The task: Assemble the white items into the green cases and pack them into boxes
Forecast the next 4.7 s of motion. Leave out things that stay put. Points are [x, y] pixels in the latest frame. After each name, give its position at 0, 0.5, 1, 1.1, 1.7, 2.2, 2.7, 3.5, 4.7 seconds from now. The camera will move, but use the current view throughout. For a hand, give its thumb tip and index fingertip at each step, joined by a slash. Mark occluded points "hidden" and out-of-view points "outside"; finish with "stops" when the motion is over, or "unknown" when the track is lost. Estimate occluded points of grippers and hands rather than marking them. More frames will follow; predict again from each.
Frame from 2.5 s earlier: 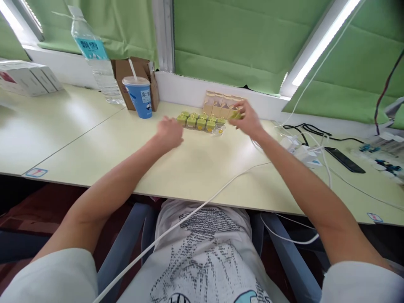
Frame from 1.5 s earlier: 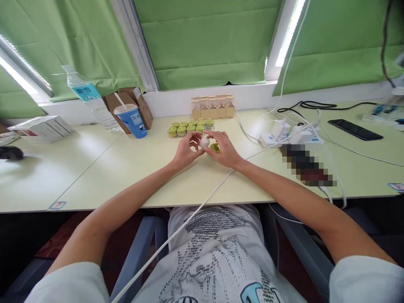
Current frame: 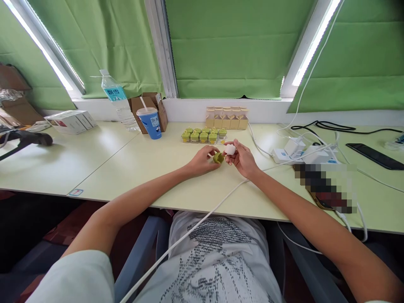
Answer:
green plastic case: [218, 157] [212, 150] [212, 150] [213, 150] [212, 151] [212, 152] [217, 156] [222, 150] [223, 151]
small white item: [230, 149] [223, 146] [225, 148] [224, 146] [220, 150] stops
left hand: [219, 165]/[219, 154] [218, 156]/[212, 146] [218, 156]/[214, 146] [218, 157]/[214, 146] [218, 157]/[217, 146] [220, 158]/[219, 146] [222, 150]/[217, 146] [224, 157]/[221, 146] [224, 158]/[224, 146]
right hand: [233, 137]/[225, 145] [225, 145]/[224, 141] [230, 140]/[223, 145] [226, 144]/[223, 141] [219, 154]/[219, 145] [217, 155]/[222, 148] [218, 152]/[216, 145] [221, 156]/[224, 148] [224, 156]/[226, 144]

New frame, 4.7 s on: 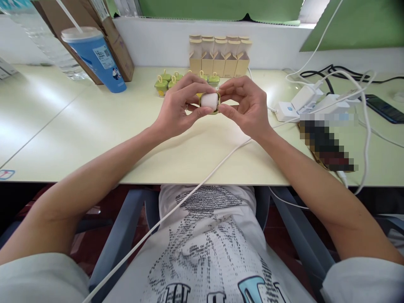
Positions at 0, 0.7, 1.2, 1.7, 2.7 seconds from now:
green plastic case: [215, 103] [252, 74] [228, 55] [230, 65] [215, 80]
small white item: [209, 101] [247, 67] [218, 54] [221, 65] hidden
left hand: [216, 113]/[216, 95] [213, 121]/[212, 126] [200, 114]/[209, 101] [198, 123]/[206, 126] [196, 124]/[206, 126]
right hand: [217, 110]/[219, 92] [255, 55]/[252, 67] [220, 50]/[226, 50] [221, 55]/[227, 62] [217, 91]/[209, 80]

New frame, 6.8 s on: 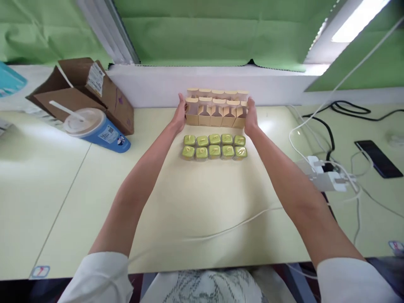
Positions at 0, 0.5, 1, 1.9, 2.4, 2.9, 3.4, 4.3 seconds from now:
group of open small tan boxes: [217, 109] [225, 124] [233, 137] [229, 147] [236, 228] [244, 265] stops
small tan cardboard box: [192, 114] [190, 121] [188, 128] [185, 139] [181, 157] [180, 158] [181, 159] [178, 167]
small tan cardboard box: [205, 114] [204, 122] [204, 130] [203, 141] [200, 169] [198, 175] stops
small tan cardboard box: [193, 95] [192, 104] [190, 114] [188, 123] [182, 147] [182, 152] stops
green case with clear cover: [188, 152] [188, 152] [188, 152] [188, 152] [188, 152] [188, 152] [183, 174] [213, 149]

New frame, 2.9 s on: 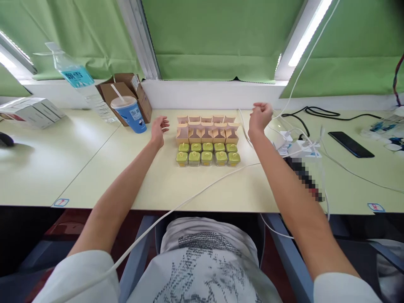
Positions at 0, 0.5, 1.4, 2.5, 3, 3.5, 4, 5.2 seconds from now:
small tan cardboard box: [182, 136] [183, 136] [180, 132] [188, 143] [196, 145] [195, 151] [192, 149] [180, 138]
green case with clear cover: [182, 158] [184, 154] [207, 123] [189, 131] hidden hidden hidden hidden
left hand: [163, 112]/[166, 119] [180, 135]/[178, 134] [187, 139]/[175, 131] [197, 144]/[185, 123] [193, 143]/[195, 133] [197, 145]/[192, 129] [191, 137]/[191, 133] [186, 138]/[183, 134]

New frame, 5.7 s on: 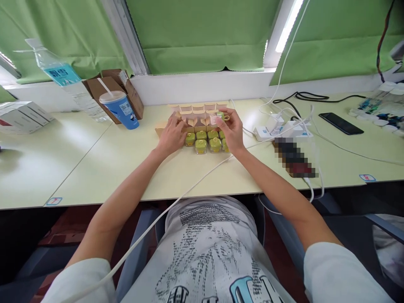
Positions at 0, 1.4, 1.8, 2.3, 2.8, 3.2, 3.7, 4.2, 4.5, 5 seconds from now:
small tan cardboard box: [187, 123] [197, 140] [197, 142] [196, 138] [198, 140] [196, 141] [143, 113] [157, 124] [161, 124] [164, 125]
green case with clear cover: [220, 118] [208, 125] hidden hidden hidden hidden hidden hidden hidden hidden
left hand: [192, 133]/[188, 129] [201, 145]/[195, 127] [200, 145]/[192, 125] [196, 136]/[195, 125] [200, 141]/[194, 129] [198, 135]/[197, 130] [141, 111]/[139, 111] [156, 119]/[148, 115] [165, 127]/[164, 120] [165, 122]/[163, 115]
right hand: [216, 117]/[219, 112] [206, 135]/[209, 118] [200, 138]/[201, 134] [201, 134]/[199, 127] [205, 129]/[201, 128] [202, 132]/[198, 131] [205, 135]/[199, 129] [200, 145]/[193, 148] [200, 146]/[193, 146] [201, 143]/[194, 145]

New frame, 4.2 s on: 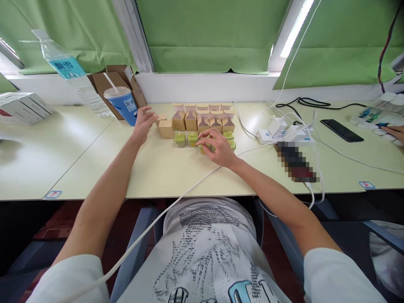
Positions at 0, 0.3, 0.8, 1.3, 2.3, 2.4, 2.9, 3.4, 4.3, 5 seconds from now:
small tan cardboard box: [179, 120] [179, 120] [179, 120] [179, 120] [179, 120] [179, 120] [182, 117] [185, 117] [205, 154] [201, 158]
green case with clear cover: [180, 140] [180, 140] [180, 140] [187, 139] [201, 137] [207, 135] [215, 131] [222, 125] [220, 122] [212, 127]
left hand: [159, 116]/[152, 113] [168, 125]/[168, 118] [169, 120]/[167, 113] [195, 134]/[196, 130] [204, 144]/[199, 119] [194, 129]/[193, 117] [184, 132]/[188, 131] [194, 128]/[198, 126] [203, 161]/[198, 143] [196, 162]/[194, 134]
right hand: [203, 144]/[196, 147] [203, 146]/[195, 145] [204, 142]/[196, 144] [203, 141]/[204, 143] [199, 143]/[195, 130] [200, 141]/[200, 128] [204, 135]/[206, 121] [213, 126]/[219, 114] [214, 130]/[210, 110] [208, 137]/[205, 117]

